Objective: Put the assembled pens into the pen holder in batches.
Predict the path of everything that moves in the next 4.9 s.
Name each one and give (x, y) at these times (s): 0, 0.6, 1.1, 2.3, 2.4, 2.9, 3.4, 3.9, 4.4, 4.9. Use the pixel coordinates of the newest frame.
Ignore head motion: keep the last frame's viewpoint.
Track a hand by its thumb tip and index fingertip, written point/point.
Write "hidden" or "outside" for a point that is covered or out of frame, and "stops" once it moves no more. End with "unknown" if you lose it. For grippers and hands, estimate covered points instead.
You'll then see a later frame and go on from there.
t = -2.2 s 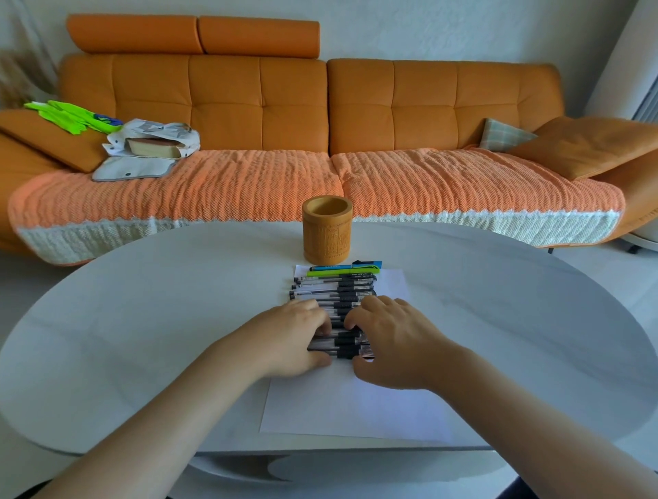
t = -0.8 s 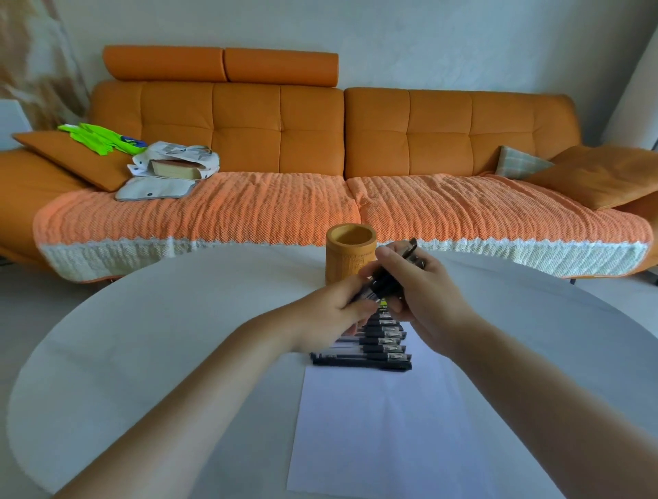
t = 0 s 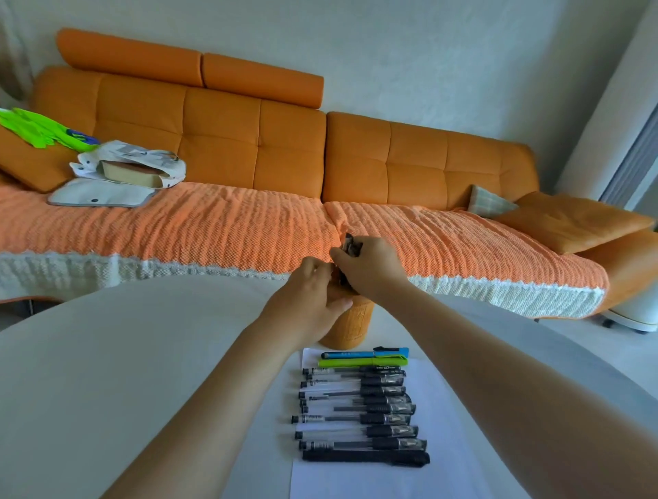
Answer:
bunch of black gel pens: (347, 264) (333, 267) (337, 273) (337, 273) (337, 273) (337, 273) (335, 268) (334, 263) hidden hidden
bunch of black pens with a solid black pen: (362, 443) (362, 443) (362, 443) (365, 402) (369, 382) (399, 288) (356, 256) (351, 265) (344, 271) (348, 276)
left hand: (352, 294)/(336, 271) (339, 289)/(332, 248) (344, 348)/(330, 336) (354, 409)/(351, 425) (355, 392)/(357, 410) (381, 310)/(381, 328) (353, 279)/(321, 232) (341, 265)/(331, 230) (333, 266)/(320, 227) (346, 355)/(344, 343)
right hand: (335, 248)/(351, 266) (320, 281)/(331, 252) (358, 354)/(350, 340) (393, 413)/(375, 391) (402, 390)/(392, 348) (396, 271)/(384, 291) (344, 252)/(352, 266) (346, 271)/(355, 238) (354, 277)/(354, 278) (379, 407)/(361, 366)

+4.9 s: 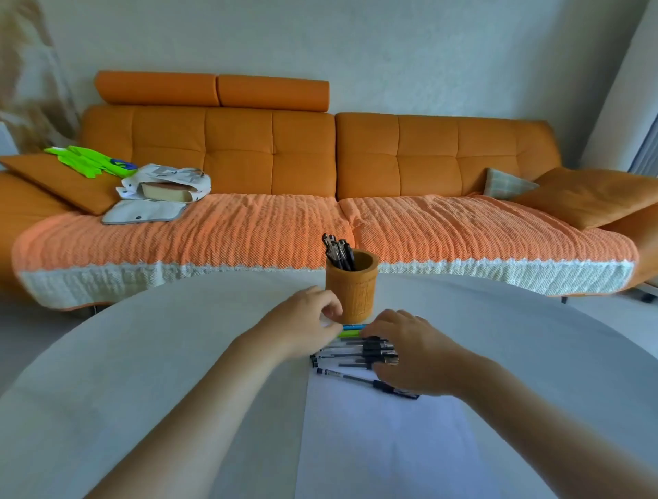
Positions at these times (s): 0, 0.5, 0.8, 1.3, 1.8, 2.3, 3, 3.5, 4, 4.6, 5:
bunch of black pens with a solid black pen: (344, 258) (344, 258) (344, 258) (344, 258) (344, 258) (344, 258) (330, 249) hidden hidden hidden hidden
bunch of black gel pens: (356, 364) (361, 377) (362, 373) (371, 369) (382, 315) (398, 213) (353, 252) (342, 252) stops
bunch of blue, green and black pens: (351, 336) (351, 336) (351, 336) (351, 336) (351, 336) (351, 336) (351, 336) (351, 336) (351, 336) (363, 340) (364, 347)
left hand: (343, 321)/(342, 312) (357, 384)/(356, 362) (364, 386)/(363, 362) (362, 373)/(367, 361) (389, 334)/(397, 311) (336, 236)/(318, 211) (340, 248)/(326, 220) (335, 248)/(324, 225) (325, 268)/(314, 255) (362, 349)/(356, 312) (363, 357)/(361, 335)
right hand: (372, 360)/(358, 331) (383, 387)/(374, 371) (386, 383)/(384, 373) (396, 379)/(385, 371) (379, 309)/(372, 308) (402, 196)/(396, 208) (340, 233)/(364, 208) (345, 257)/(339, 228) (362, 271)/(367, 227) (381, 350)/(369, 314) (377, 356)/(365, 326)

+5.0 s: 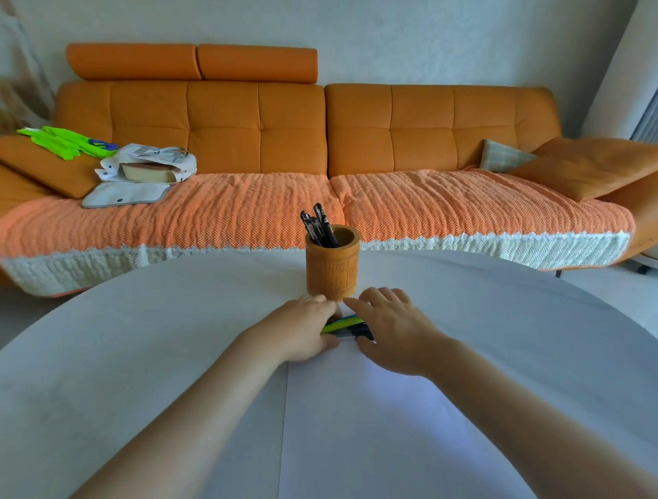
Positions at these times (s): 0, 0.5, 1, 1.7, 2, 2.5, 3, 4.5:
bunch of blue, green and black pens: (345, 326) (347, 329) (379, 239) (353, 207) (340, 199) (333, 216) (332, 217) (332, 226)
left hand: (344, 336)/(343, 313) (337, 327)/(353, 318) (337, 240)/(326, 196) (328, 235)/(298, 196) (321, 235)/(305, 199) (319, 209)/(306, 188) (311, 180)/(312, 177) (340, 236)/(313, 190)
right hand: (358, 334)/(347, 304) (356, 336)/(359, 330) (368, 255)/(375, 260) (338, 208)/(342, 205) (325, 203)/(324, 200) (328, 215)/(320, 222) (329, 215)/(323, 221) (345, 234)/(330, 224)

